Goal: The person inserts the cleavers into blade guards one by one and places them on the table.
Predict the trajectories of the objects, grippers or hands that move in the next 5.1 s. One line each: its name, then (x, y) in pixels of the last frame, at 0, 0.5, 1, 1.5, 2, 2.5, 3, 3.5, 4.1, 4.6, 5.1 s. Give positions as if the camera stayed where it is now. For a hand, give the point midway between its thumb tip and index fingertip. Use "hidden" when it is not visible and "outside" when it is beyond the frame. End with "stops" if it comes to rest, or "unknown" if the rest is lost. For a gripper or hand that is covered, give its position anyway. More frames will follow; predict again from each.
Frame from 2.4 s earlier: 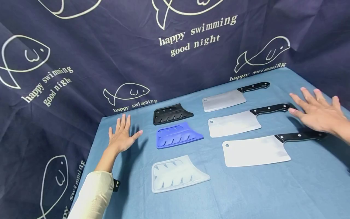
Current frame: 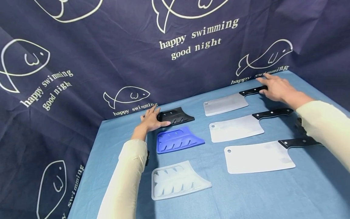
black blade guard: (172, 117) (172, 117) (172, 117) (172, 117) (173, 117) (172, 117) (173, 116) (172, 112) (171, 110) stops
black-handled cleaver: (234, 102) (234, 102) (234, 102) (234, 102) (234, 102) (233, 101) (235, 95) (241, 85) stops
right hand: (263, 83) (259, 85) (256, 87) (256, 89) (255, 90) (256, 91) (262, 84) (273, 74) (277, 69) stops

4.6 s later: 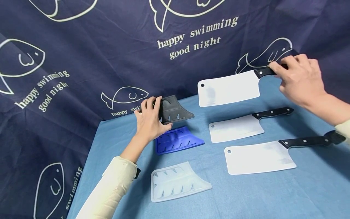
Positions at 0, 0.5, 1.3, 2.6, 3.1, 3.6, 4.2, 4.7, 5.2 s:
black blade guard: (167, 110) (169, 109) (171, 107) (172, 107) (176, 108) (182, 110) (191, 112) (190, 109) (191, 106)
black-handled cleaver: (243, 85) (242, 87) (240, 90) (241, 90) (234, 96) (224, 101) (206, 106) (204, 103) (205, 100)
left hand: (170, 111) (172, 109) (174, 108) (176, 108) (179, 109) (185, 111) (194, 112) (193, 108) (195, 106)
right hand: (281, 68) (280, 69) (278, 73) (280, 74) (273, 79) (261, 86) (240, 99) (237, 96) (236, 92)

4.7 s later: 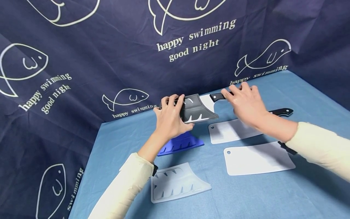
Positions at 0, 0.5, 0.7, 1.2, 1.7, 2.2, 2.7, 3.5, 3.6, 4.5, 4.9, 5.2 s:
left hand: (192, 110) (194, 107) (194, 106) (195, 104) (196, 107) (195, 110) (195, 113) (195, 113) (194, 113) (181, 125) (178, 135) (178, 139)
right hand: (235, 97) (235, 94) (233, 92) (227, 89) (224, 92) (221, 98) (220, 102) (220, 102) (220, 101) (247, 103) (262, 109) (264, 112)

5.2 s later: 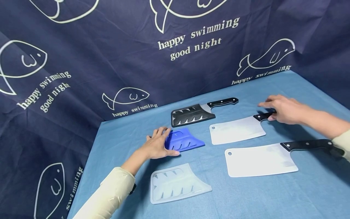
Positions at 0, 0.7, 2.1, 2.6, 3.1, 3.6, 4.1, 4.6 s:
blue blade guard: (177, 141) (177, 141) (177, 141) (176, 136) (174, 126) (175, 125) stops
black-handled cleaver: (248, 128) (248, 128) (248, 128) (250, 120) (252, 109) stops
left hand: (178, 140) (181, 141) (183, 140) (180, 136) (179, 126) (179, 125) stops
right hand: (267, 112) (266, 113) (267, 117) (274, 109) (282, 98) (287, 96) stops

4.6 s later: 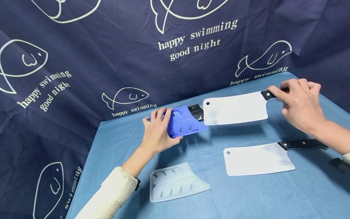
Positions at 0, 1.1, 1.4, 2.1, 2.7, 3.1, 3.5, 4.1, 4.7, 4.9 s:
blue blade guard: (177, 123) (183, 125) (183, 125) (200, 125) (199, 126) (199, 126) (200, 128) (201, 132) (200, 137) (200, 137)
black-handled cleaver: (251, 106) (241, 114) (241, 114) (216, 119) (215, 120) (215, 120) (215, 122) (215, 126) (215, 132) (215, 132)
left hand: (180, 123) (184, 125) (185, 125) (202, 125) (200, 125) (201, 126) (203, 127) (204, 131) (204, 137) (205, 138)
right hand: (283, 95) (272, 102) (271, 103) (240, 112) (237, 113) (238, 113) (236, 115) (234, 119) (232, 124) (232, 124)

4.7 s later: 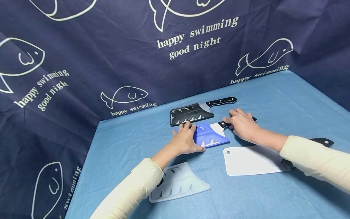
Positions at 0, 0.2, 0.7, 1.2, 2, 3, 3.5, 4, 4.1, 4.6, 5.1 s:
translucent white blade guard: (176, 182) (176, 182) (176, 182) (176, 182) (176, 182) (176, 182) (177, 183) (176, 182) (176, 182) (176, 181) (177, 167)
black-handled cleaver: (270, 159) (270, 159) (270, 159) (270, 159) (270, 159) (270, 159) (270, 159) (274, 156) (274, 156) (274, 155) (274, 145)
left hand: (204, 137) (204, 137) (205, 137) (203, 139) (190, 150) (184, 176) (184, 181) (183, 182) (183, 182) (183, 181) (184, 166)
right hand: (232, 123) (232, 124) (231, 124) (234, 121) (266, 129) (290, 144) (292, 146) (294, 146) (294, 146) (292, 141) (301, 132)

